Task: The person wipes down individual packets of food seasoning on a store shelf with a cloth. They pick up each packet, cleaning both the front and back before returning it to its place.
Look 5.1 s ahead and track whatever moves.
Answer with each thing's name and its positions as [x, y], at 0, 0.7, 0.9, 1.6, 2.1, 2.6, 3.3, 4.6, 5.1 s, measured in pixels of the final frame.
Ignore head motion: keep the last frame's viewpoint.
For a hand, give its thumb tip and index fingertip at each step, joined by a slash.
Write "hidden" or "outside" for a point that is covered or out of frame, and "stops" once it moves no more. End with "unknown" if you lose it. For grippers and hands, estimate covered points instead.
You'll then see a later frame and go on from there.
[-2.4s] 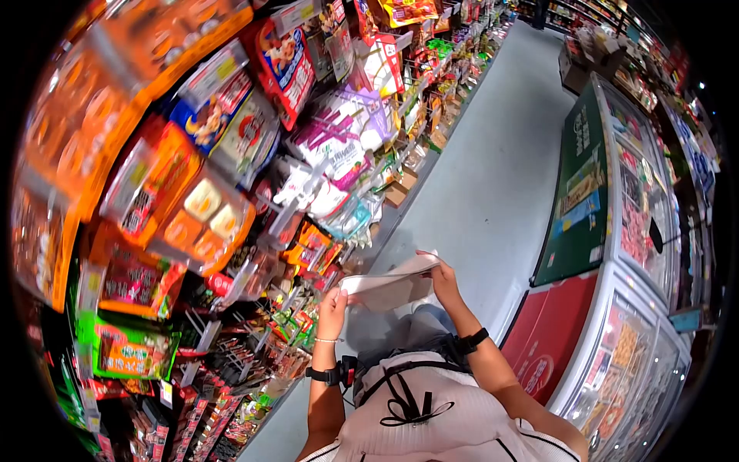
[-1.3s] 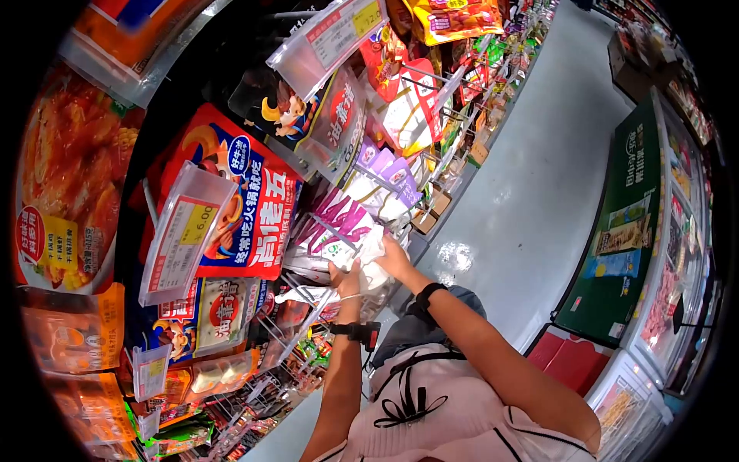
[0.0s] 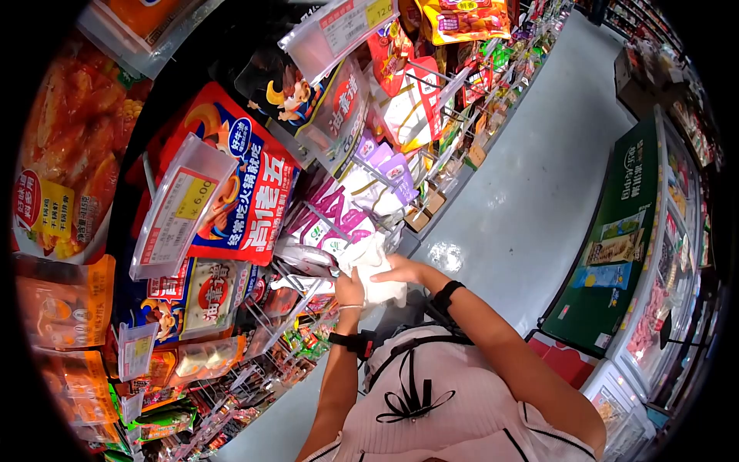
white cloth: [375, 268] [364, 257] [368, 254] [381, 250] [396, 220] [393, 246] [439, 221] [456, 166] [472, 88]
white and purple packet: [342, 246] [343, 242] [342, 245] [352, 250] [362, 252] [360, 261] [354, 260] [359, 240] [359, 240]
left hand: [354, 268]/[350, 275] [360, 274]/[345, 270] [364, 284]/[353, 289] [351, 272]/[327, 261] [358, 264]/[359, 261] [356, 268]/[356, 265] [349, 266]/[350, 264] [399, 283]/[399, 272] [475, 117]/[458, 104]
right hand: [375, 279]/[369, 271] [388, 256]/[381, 243] [395, 259]/[390, 237] [366, 266]/[368, 258] [381, 238]/[383, 222] [381, 249]/[379, 239] [434, 214]/[437, 207] [448, 166]/[451, 157] [471, 91]/[460, 79]

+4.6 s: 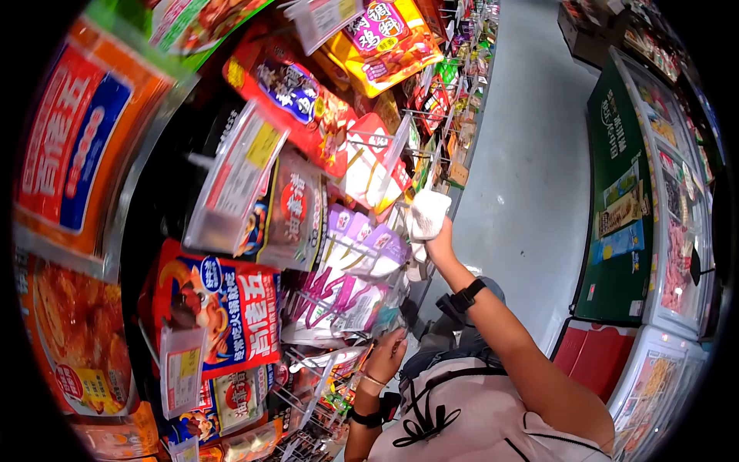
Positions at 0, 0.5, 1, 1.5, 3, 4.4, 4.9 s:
white cloth: [428, 215] [416, 134] [452, 92] [445, 68] outside outside outside
red boiled-pork seasoning packet (水煮肉片): hidden [396, 6] [396, 6] [396, 6] [406, 11] [416, 0] [397, 9]
left hand: [404, 343]/[402, 332] [426, 169]/[406, 159] [440, 125]/[430, 120] [441, 94]/[418, 84] [433, 13]/[426, 18] [428, 0]/outside [444, 6]/[434, 16]
right hand: [419, 218]/[421, 207] [415, 140]/[402, 130] [447, 109]/[444, 92] [435, 67]/[430, 60] outside outside outside

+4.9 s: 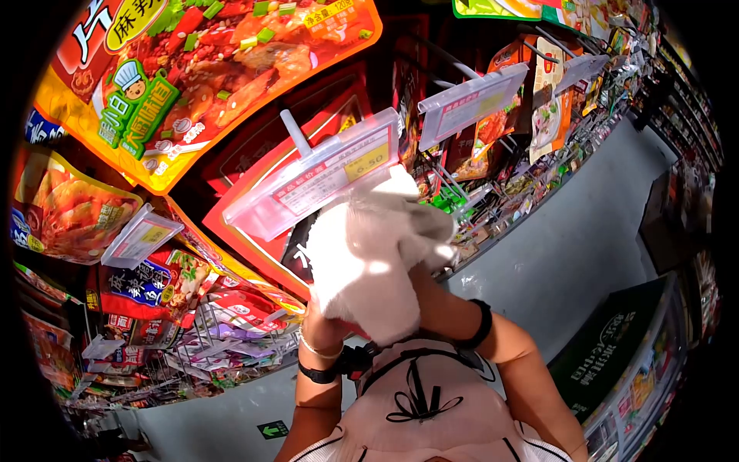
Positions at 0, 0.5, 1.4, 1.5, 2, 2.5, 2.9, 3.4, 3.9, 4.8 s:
white cloth: [372, 256] [404, 258] [390, 267] [395, 280] [429, 318] [449, 257] [449, 197] [482, 220] [499, 238] [476, 266]
red boiled-pork seasoning packet (水煮肉片): [294, 214] [324, 223] [320, 214] [321, 217] [329, 211] [323, 207] stops
red spicy-pot seasoning packet (麻辣香锅): hidden hidden hidden hidden hidden hidden [414, 194] [440, 206] [451, 222] [483, 248]
left hand: [319, 291]/[342, 257] [279, 275]/[332, 236] [280, 272]/[317, 234] [279, 270]/[312, 234] [307, 264]/[309, 245] [328, 269]/[254, 261] [419, 331]/[430, 324] [411, 276]/[401, 258] [446, 240]/[449, 228] [467, 282]/[473, 275]
right hand: [350, 288]/[346, 233] [376, 290]/[359, 256] [360, 298]/[348, 277] [370, 295]/[365, 282] [425, 324]/[427, 320] [443, 242]/[439, 236] [455, 183]/[446, 178] [480, 205]/[474, 200] [490, 221]/[489, 215] [463, 284]/[478, 255]

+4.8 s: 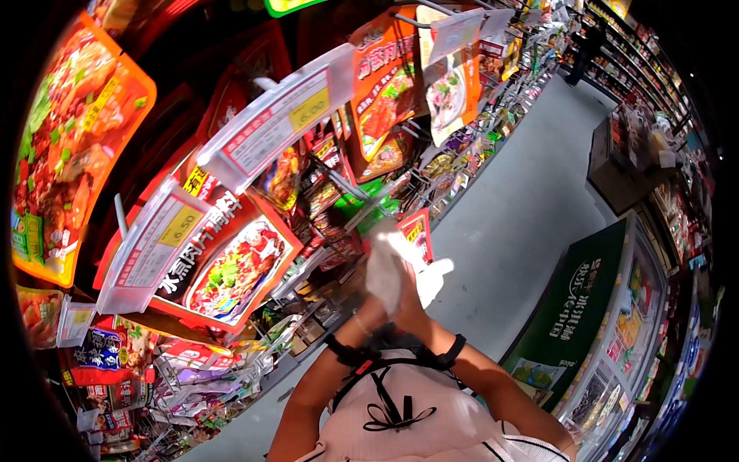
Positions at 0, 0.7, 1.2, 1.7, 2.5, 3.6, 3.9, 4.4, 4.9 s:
white cloth: [395, 268] [396, 274] [405, 258] [453, 280] [441, 294] [414, 304] [411, 292] [390, 271] [403, 269]
red spicy-pot seasoning packet (麻辣香锅): [408, 243] [372, 259] [376, 258] [408, 264] [391, 257] [382, 258] [375, 253] [350, 242] [365, 240]
left hand: [394, 283]/[401, 273] [384, 295]/[391, 281] [375, 298]/[385, 275] [395, 291]/[400, 281] [394, 277]/[405, 279] [363, 256]/[359, 257] [349, 260]/[355, 258] [354, 271]/[348, 258] [359, 266]/[354, 262]
right hand: [385, 289]/[394, 256] [399, 273]/[377, 275] [395, 270]/[412, 248] [446, 257]/[438, 250] [429, 290]/[434, 277] [413, 291]/[395, 284] [401, 292]/[405, 277] [379, 269]/[379, 257] [395, 266]/[396, 252]

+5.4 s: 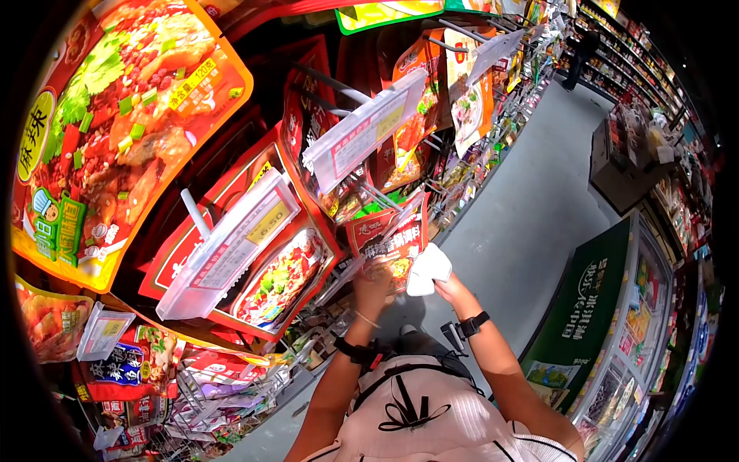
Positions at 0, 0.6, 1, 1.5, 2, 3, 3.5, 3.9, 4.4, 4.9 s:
white cloth: [428, 269] [426, 264] [435, 260] [442, 275] [450, 189] [474, 180] [495, 181] [512, 183] [500, 188] [485, 192]
red spicy-pot seasoning packet (麻辣香锅): [390, 243] [385, 239] [360, 227] [358, 215] stops
red lamb-noodle soup base packet (羊肉烩面): hidden hidden hidden hidden hidden [435, 188] [468, 196] [471, 205] [480, 210] [491, 219]
left hand: [392, 270]/[385, 264] [384, 264]/[377, 259] [370, 269]/[363, 261] [359, 266]/[349, 262] [428, 229]/[421, 211] [433, 196]/[426, 192] [469, 212]/[461, 205] [472, 217]/[466, 212] [478, 217]/[474, 212] [481, 218]/[485, 225]
right hand: [422, 266]/[421, 255] [421, 258]/[418, 250] [426, 253]/[428, 248] [437, 270]/[438, 265] [438, 186]/[438, 177] [467, 180]/[463, 179] [489, 182]/[481, 178] [503, 204]/[494, 195] [496, 208]/[487, 199] [478, 214]/[471, 204]

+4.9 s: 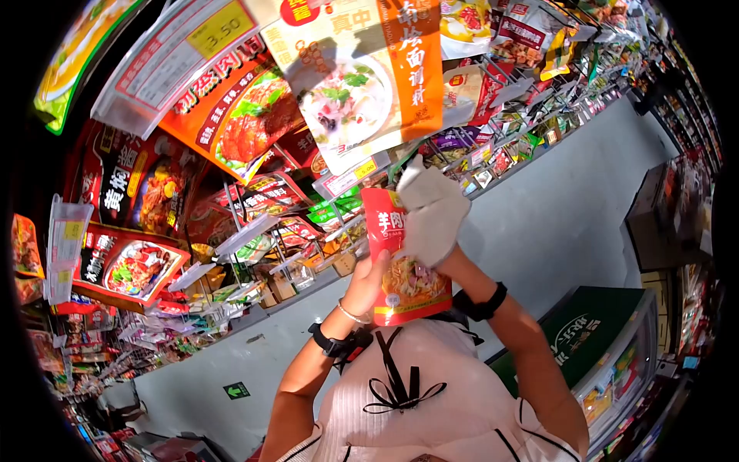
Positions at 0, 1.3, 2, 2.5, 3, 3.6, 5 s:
white cloth: [431, 211] [441, 223] [415, 256] [392, 241] [375, 228] [387, 245] [423, 216]
red lamb-noodle soup base packet (羊肉烩面): [404, 259] [415, 285] [377, 266] [362, 269] [352, 272] [346, 267] [347, 278]
left hand: [382, 254]/[396, 262] [382, 255]/[416, 255] [387, 235]/[403, 240] [367, 249]/[384, 254] [344, 255]/[360, 262] [343, 252]/[359, 259] [362, 246]/[376, 257]
right hand: [407, 239]/[404, 222] [419, 238]/[419, 233] [391, 300]/[395, 260] [380, 293]/[373, 270] [367, 273]/[359, 250] [382, 292]/[374, 272] [411, 238]/[403, 224]

